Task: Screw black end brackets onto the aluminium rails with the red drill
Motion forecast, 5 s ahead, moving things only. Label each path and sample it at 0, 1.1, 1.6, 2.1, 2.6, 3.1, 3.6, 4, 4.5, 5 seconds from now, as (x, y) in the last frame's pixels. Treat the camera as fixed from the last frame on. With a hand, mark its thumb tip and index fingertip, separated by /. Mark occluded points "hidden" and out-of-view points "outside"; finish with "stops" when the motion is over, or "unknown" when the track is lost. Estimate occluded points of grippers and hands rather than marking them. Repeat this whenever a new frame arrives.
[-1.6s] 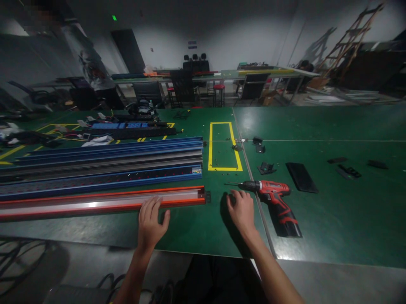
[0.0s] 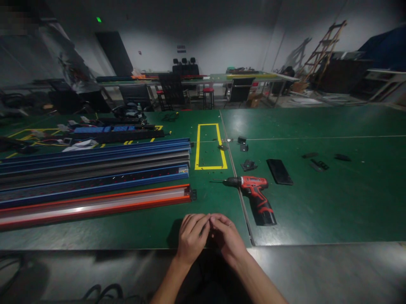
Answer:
red cordless drill: (253, 189) (254, 190) (261, 203) stops
left hand: (207, 221)/(213, 216) (206, 217)/(208, 217) (209, 208)/(211, 208) (212, 211)/(214, 211) (213, 212)/(215, 211) (209, 214)/(215, 214) (208, 214)/(215, 214) (207, 216)/(214, 215) unknown
right hand: (211, 218)/(211, 219) (257, 210)/(264, 209) (267, 225)/(273, 224) (274, 173)/(292, 173) (273, 172)/(288, 171) (273, 174)/(289, 172) (273, 174)/(289, 172) (273, 174)/(289, 172) (274, 174)/(288, 173) (277, 173)/(296, 170)

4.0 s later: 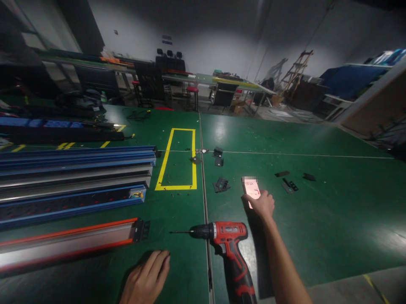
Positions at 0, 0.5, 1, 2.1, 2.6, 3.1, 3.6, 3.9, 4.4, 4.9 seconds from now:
red cordless drill: (229, 241) (229, 241) (229, 241) (229, 237) (228, 251) (225, 258) (221, 267) (222, 274) (222, 272) (210, 249)
small black screw: hidden hidden hidden (172, 231) (168, 246) (165, 253) (163, 251) (162, 257) (159, 254) (143, 242)
right hand: (246, 194)/(261, 192) (246, 195)/(260, 193) (249, 195)/(268, 192) (228, 255)/(234, 252) (230, 270)/(232, 264) unknown

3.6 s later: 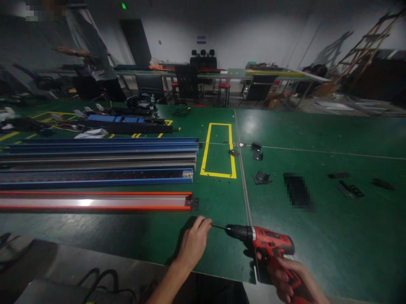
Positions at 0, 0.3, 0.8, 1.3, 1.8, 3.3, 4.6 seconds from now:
red cordless drill: (271, 247) (272, 255) (271, 254) (260, 231) (253, 219) (251, 220) (249, 213)
small black screw: (211, 225) (211, 228) (207, 227) (196, 213) (194, 207) (194, 208) hidden
left hand: (207, 225)/(213, 224) (207, 229)/(212, 227) (211, 233)/(211, 220) (188, 196)/(184, 207) (192, 199)/(190, 206) (193, 199)/(190, 208) (191, 197)/(187, 209)
right hand: (276, 253)/(267, 262) (274, 255)/(264, 274) (276, 277)/(263, 275) (260, 257)/(240, 245) (253, 245)/(239, 237) (251, 246)/(236, 235) (248, 235)/(234, 226)

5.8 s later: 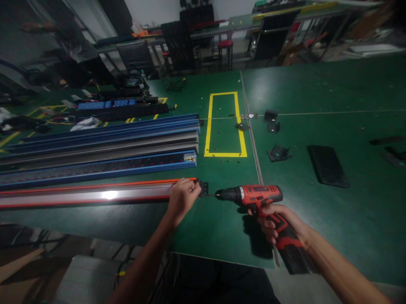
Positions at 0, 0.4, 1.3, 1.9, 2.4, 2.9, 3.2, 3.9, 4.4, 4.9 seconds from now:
left hand: (197, 184)/(191, 196) (197, 182)/(193, 194) (175, 289)/(186, 264) unknown
right hand: (262, 211)/(252, 213) (254, 208)/(258, 216) (248, 205)/(259, 213) stops

